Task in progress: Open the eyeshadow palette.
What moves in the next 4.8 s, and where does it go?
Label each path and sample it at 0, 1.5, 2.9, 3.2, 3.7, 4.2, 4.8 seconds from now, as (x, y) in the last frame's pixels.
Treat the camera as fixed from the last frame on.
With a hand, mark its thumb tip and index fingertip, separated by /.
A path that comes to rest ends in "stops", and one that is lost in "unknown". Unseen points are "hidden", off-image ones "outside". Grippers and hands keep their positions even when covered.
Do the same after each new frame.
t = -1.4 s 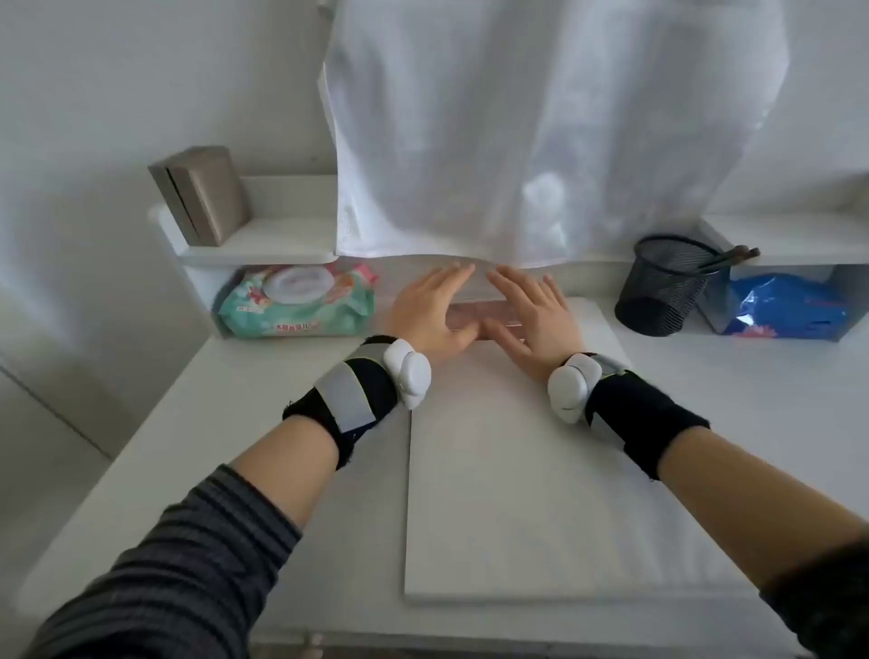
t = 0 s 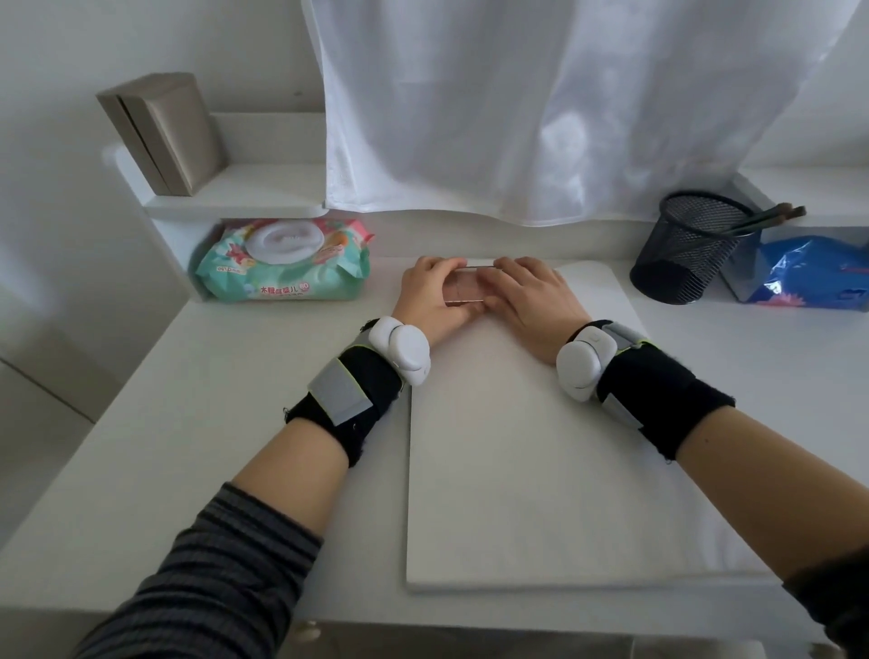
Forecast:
pink eyeshadow palette: (471, 285) (536, 296) (484, 326) (484, 326) (484, 326) hidden hidden
tan eyeshadow palette: hidden (462, 286) (455, 285) (492, 305) (521, 330) (551, 348) (537, 346)
left hand: (489, 307)/(466, 268) (468, 309)/(451, 255) (446, 221)/(418, 199) (489, 254)/(479, 239) (509, 275)/(498, 252) (534, 299)/(507, 265) (519, 316)/(496, 271)
right hand: (485, 291)/(481, 272) (538, 231)/(538, 259) (440, 278)/(431, 259) (457, 285)/(459, 285) (483, 302)/(475, 309) (519, 337)/(501, 329) (530, 315)/(502, 312)

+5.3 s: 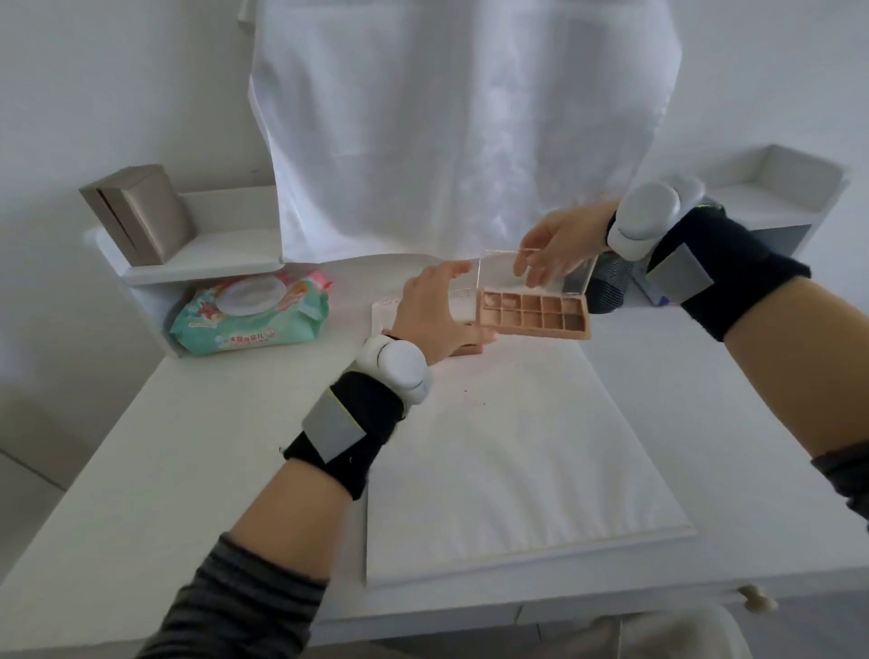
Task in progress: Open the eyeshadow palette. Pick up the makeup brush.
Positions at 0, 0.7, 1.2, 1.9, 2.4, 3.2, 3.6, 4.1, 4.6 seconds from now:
tan eyeshadow palette: (534, 312) (529, 327) stops
green makeup brush: hidden hidden hidden hidden hidden hidden (607, 241) (604, 216) (565, 148)
bunch of green makeup brushes: (635, 243) (635, 243) (635, 243) (635, 243) (635, 243) (615, 241) (612, 245) (599, 252) (599, 252)
left hand: (498, 329)/(470, 260) (471, 355)/(457, 277) (475, 351)/(457, 275) (621, 256)/(617, 219) (652, 235)/(640, 243) (646, 217)/(633, 222) (625, 232)/(624, 222) (622, 182)/(602, 155) (564, 116)/(557, 95)
right hand: (524, 266)/(516, 278) (524, 279)/(517, 295) (510, 281)/(506, 287) (707, 195)/(661, 189) (696, 239)/(668, 211) (623, 222)/(631, 206) (611, 224)/(626, 210) (628, 209)/(640, 192) (558, 145)/(531, 155)

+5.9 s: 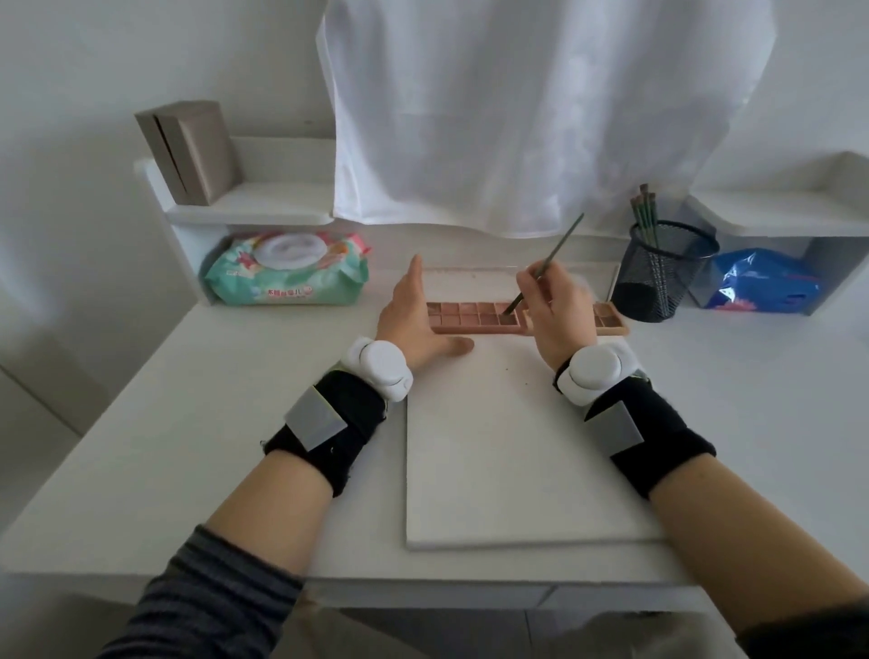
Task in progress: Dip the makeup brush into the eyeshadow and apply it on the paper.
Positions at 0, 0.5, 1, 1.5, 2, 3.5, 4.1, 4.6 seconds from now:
green makeup brush: (545, 264) (543, 267) (544, 267) (549, 265) (554, 262) (554, 262) (549, 247) (473, 293)
left hand: (473, 343)/(413, 256) (457, 330)/(408, 261) (457, 330)/(412, 265) (450, 326)/(412, 263) (450, 327)/(412, 263) (455, 330)/(411, 266) (431, 338)/(411, 276) (414, 341)/(412, 284)
right hand: (521, 272)/(522, 284) (520, 274)/(519, 291) (521, 273)/(520, 290) (527, 273)/(524, 289) (534, 269)/(531, 287) (529, 268)/(524, 283) (519, 254)/(515, 267) (447, 305)/(446, 315)

